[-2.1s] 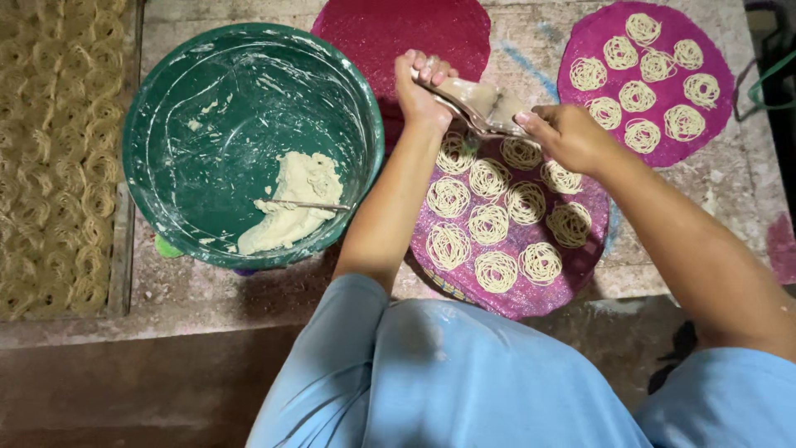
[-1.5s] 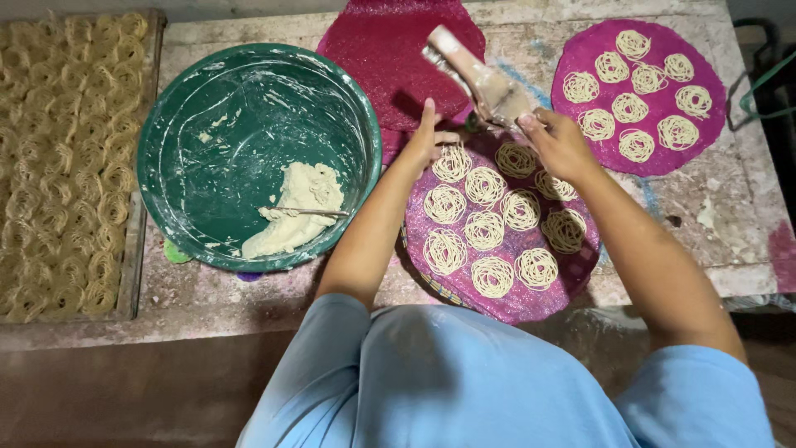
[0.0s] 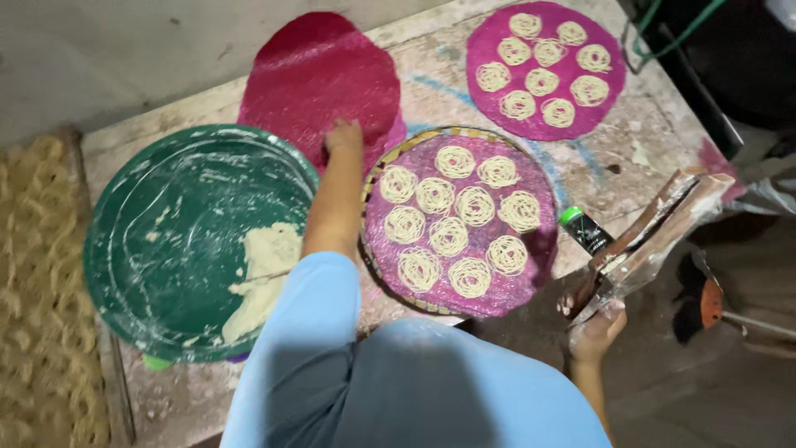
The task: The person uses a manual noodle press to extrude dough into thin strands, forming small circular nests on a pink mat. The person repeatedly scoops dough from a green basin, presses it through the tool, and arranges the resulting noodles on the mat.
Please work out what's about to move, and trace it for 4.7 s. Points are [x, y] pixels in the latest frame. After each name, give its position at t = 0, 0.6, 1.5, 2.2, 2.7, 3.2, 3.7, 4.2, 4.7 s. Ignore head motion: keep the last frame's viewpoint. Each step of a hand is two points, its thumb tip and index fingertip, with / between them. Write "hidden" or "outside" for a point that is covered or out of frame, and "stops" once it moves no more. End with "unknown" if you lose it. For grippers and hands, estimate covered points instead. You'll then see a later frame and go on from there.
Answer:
wooden noodle press: [634, 249] [657, 248] [384, 369] [202, 328] [185, 295] [187, 305] [166, 285] [204, 280] [182, 274]
round dark pink mat: [323, 85] [413, 119] [457, 204] stops
flat wooden spatula: [264, 277] [264, 277] [264, 277] [264, 277] [284, 258] [313, 288] [270, 308] [199, 297] [142, 304]
left hand: [358, 122]/[347, 116] [441, 165]/[452, 150] [388, 380]/[403, 347] [151, 387]/[195, 363] [209, 290]/[192, 276] [209, 289]/[178, 270] [189, 270]/[146, 244] [236, 288]/[211, 246] [206, 282]/[168, 234]
right hand: [622, 302]/[591, 269] [646, 300]/[611, 264] [461, 384]/[462, 334] [286, 245]/[274, 244] [315, 257]/[309, 249] [339, 295]/[342, 290] [301, 308]/[294, 293] [231, 288]/[227, 277] [181, 298]/[167, 286]

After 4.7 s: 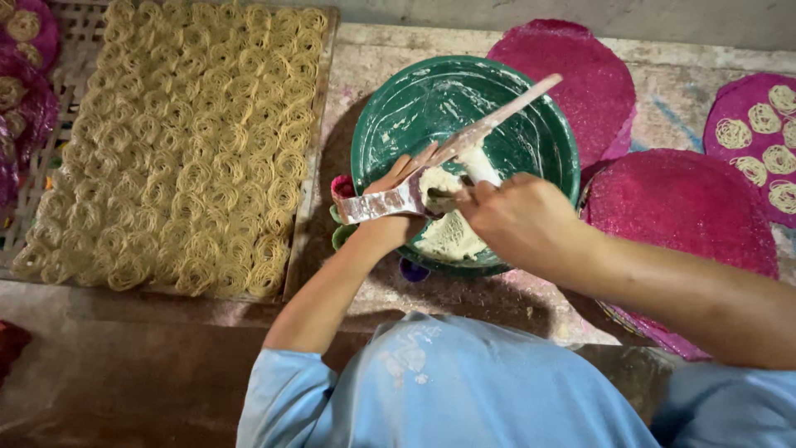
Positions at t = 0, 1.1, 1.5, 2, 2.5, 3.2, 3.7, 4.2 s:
wooden noodle press: [429, 184] [419, 147] [417, 131] [402, 134] [426, 109] [430, 152] [388, 165] [626, 283]
flat wooden spatula: [448, 195] [517, 160] [470, 175] [529, 95] [485, 110] [496, 111] [471, 181] [473, 224]
left hand: [442, 201]/[443, 145] [440, 158]/[437, 119] [434, 145]/[435, 89] [398, 175]/[403, 158] [438, 157]/[442, 145] [457, 175]/[426, 101] [413, 196]/[379, 142] [579, 314]/[584, 277]
right hand: [484, 206]/[468, 190] [555, 187]/[554, 162] [502, 209]/[496, 176] [581, 134]/[570, 109] [504, 148]/[498, 123] [529, 146]/[531, 123] [507, 187]/[497, 174] [766, 295]/[775, 216]

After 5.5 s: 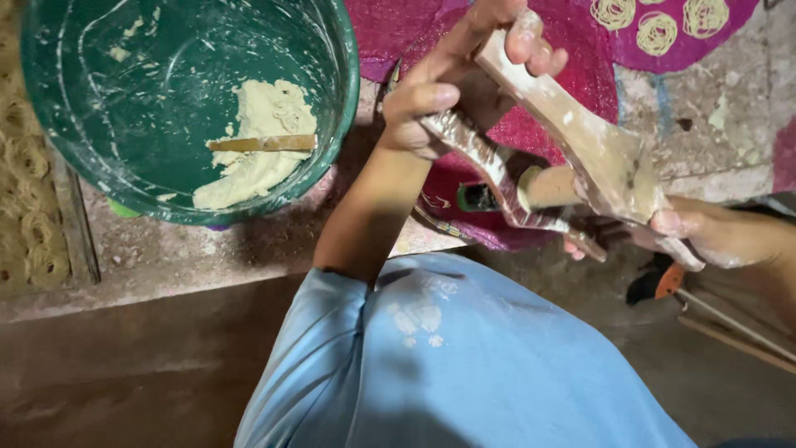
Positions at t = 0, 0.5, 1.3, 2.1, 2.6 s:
wooden noodle press: [566, 174] [525, 164] [534, 130] [517, 132] [479, 90]
left hand: [437, 104]/[499, 35] [409, 68]/[433, 56] [421, 16]/[452, 27] [424, 83]/[461, 56] outside/[382, 4]
right hand: [647, 217]/[583, 208] [587, 199]/[552, 233] [594, 172]/[572, 208] [595, 169]/[551, 201] [539, 114]/[528, 155]

